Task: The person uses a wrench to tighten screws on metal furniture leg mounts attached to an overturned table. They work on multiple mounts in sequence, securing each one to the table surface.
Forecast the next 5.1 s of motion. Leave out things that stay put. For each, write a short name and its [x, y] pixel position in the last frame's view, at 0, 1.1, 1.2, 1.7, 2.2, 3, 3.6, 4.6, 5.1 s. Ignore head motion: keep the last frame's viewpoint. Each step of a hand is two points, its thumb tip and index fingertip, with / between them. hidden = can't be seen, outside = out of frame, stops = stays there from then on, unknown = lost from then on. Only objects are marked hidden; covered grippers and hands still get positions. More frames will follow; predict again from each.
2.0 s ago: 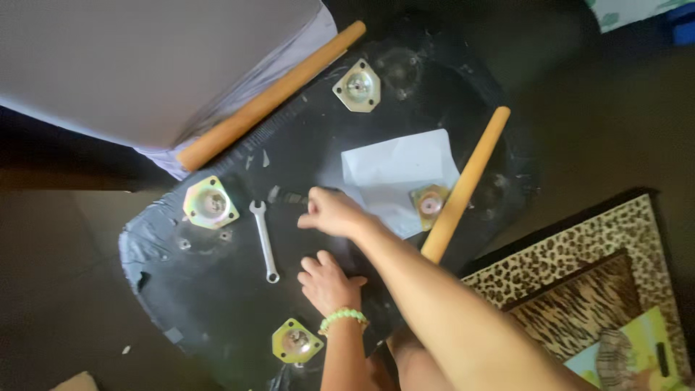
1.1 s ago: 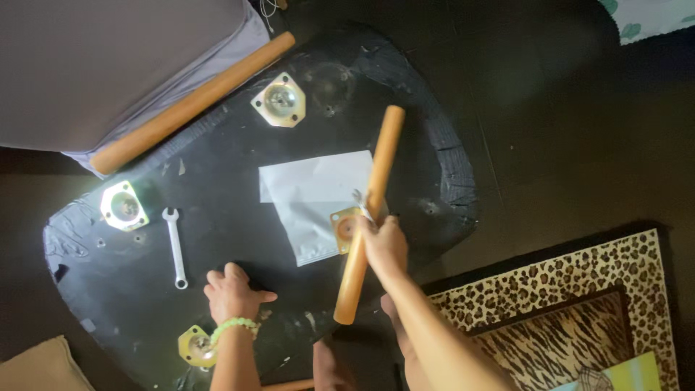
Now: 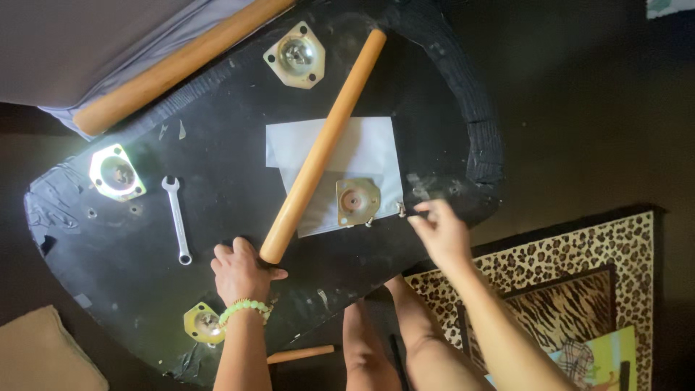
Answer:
small dark open-ended wrench: [419, 214] [443, 224] [437, 229] [448, 212] [447, 212] [533, 181] [528, 179] [446, 212] [473, 198]
metal leg mounting plate: [355, 201] [445, 198] [439, 197] [434, 207] [432, 205] [443, 207] [443, 207] [425, 193] [427, 196]
black tabletop: [261, 190] [261, 190] [261, 190] [261, 190] [261, 190] [268, 200] [266, 197] [238, 192] [238, 192]
left hand: [283, 277]/[249, 256] [282, 280]/[247, 258] [282, 280]/[247, 258] [357, 281]/[290, 287] [385, 236]/[303, 257] [321, 281]/[300, 315] [326, 298]/[299, 339] [383, 221]/[297, 240] [384, 221]/[297, 243]
right hand: [412, 218]/[420, 209] [456, 214]/[454, 216] [448, 220]/[444, 220] [425, 223]/[440, 203] [429, 218]/[435, 200] [504, 176]/[504, 184] [502, 171]/[503, 180] [420, 203]/[433, 200] [448, 193]/[457, 184]

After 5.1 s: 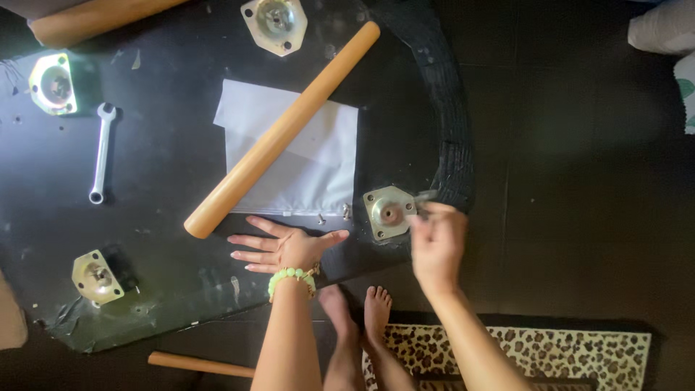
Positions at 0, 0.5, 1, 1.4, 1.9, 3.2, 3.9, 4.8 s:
small dark open-ended wrench: [427, 212] [394, 228] [405, 224] [433, 162] [374, 191] stops
metal leg mounting plate: [390, 213] [388, 215] [392, 212] [387, 215] [380, 215] [354, 242] stops
small silver screw: [346, 209] [346, 209] [346, 209] [346, 209] [346, 209] [331, 213] [404, 212] [391, 213]
right hand: [413, 216]/[425, 209] [382, 228]/[395, 225] [383, 230]/[404, 230] [422, 163]/[432, 165] [377, 227]/[383, 201] [336, 206]/[331, 203] [412, 213]/[419, 208] [397, 213]/[400, 210]

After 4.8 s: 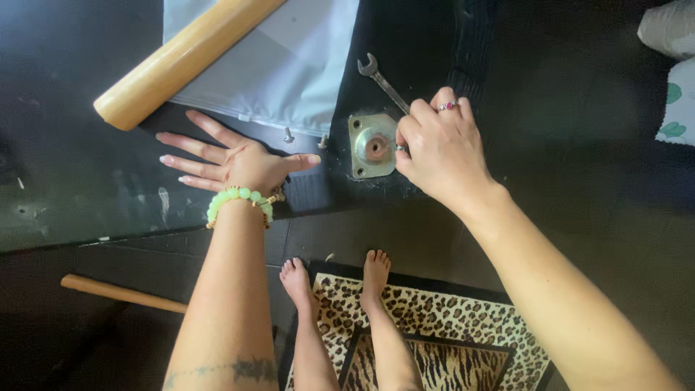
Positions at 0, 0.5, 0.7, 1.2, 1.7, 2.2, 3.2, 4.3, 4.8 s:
small dark open-ended wrench: [393, 93] [393, 93] [393, 93] [393, 93] [393, 93] [395, 96] [434, 182] [396, 83] [396, 83]
small silver screw: [323, 142] [323, 142] [323, 142] [323, 142] [323, 142] [323, 142] [323, 142] [323, 142] [363, 138]
right hand: [405, 151]/[410, 147] [405, 152]/[412, 146] [404, 153]/[413, 146] [371, 173]/[371, 137] [373, 173]/[371, 139] [401, 108]/[414, 104] [440, 197]/[436, 171] [309, 163]/[331, 155] [361, 148]/[370, 139]

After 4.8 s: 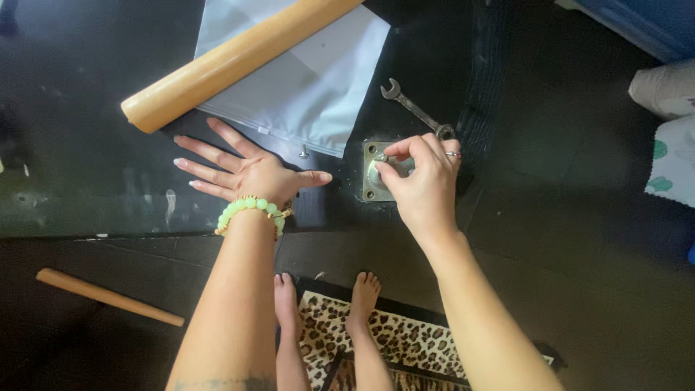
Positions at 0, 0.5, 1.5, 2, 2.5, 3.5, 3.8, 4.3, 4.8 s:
small silver screw: [380, 157] [372, 147] stops
right hand: [382, 166]/[394, 159] [370, 154]/[383, 151] [373, 154]/[375, 147] [370, 181]/[388, 144] [369, 155]/[378, 146] [365, 153]/[374, 151] [356, 190]/[388, 127] [374, 192]/[381, 142] [373, 153]/[373, 149]

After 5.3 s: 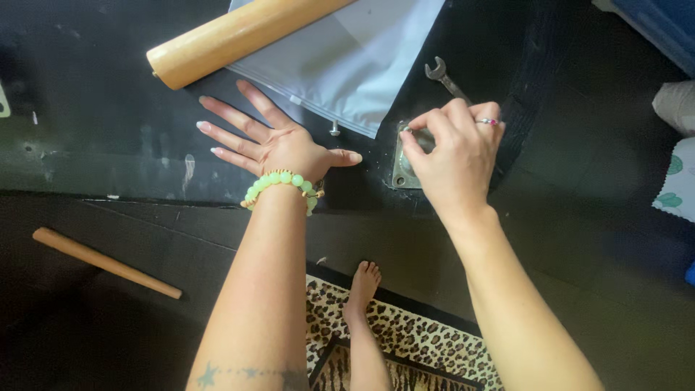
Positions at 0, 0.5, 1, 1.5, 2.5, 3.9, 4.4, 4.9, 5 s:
small silver screw: [335, 128] [334, 128] [423, 190] [428, 194] [399, 218] [399, 182] stops
left hand: [356, 153]/[231, 83] [347, 133]/[224, 82] [354, 157]/[228, 84] stops
right hand: [407, 136]/[415, 135] [322, 142]/[345, 135] [414, 193]/[429, 191] [416, 200]/[432, 202] [397, 219]/[410, 218] [403, 186]/[407, 183] [402, 189]/[403, 185] [396, 190]/[400, 183] [396, 190]/[400, 177]

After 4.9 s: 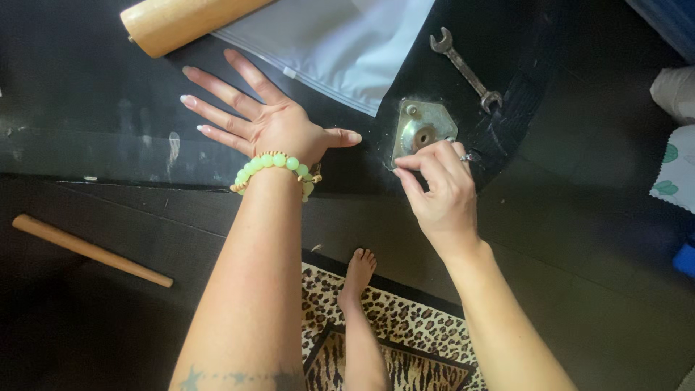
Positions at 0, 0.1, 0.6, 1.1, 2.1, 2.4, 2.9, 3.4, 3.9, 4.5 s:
small dark open-ended wrench: [466, 72] [466, 72] [466, 72] [466, 72] [470, 75] [451, 155] [440, 152] [435, 156] [442, 130] [459, 130]
right hand: [398, 170]/[403, 162] [398, 171]/[403, 156] [393, 167]/[409, 164] [421, 125]/[429, 108] [473, 88]/[486, 81] [451, 167]/[443, 140] [435, 161]/[429, 132] [431, 160]/[424, 133] [451, 137]/[433, 119] [459, 137]/[447, 118]

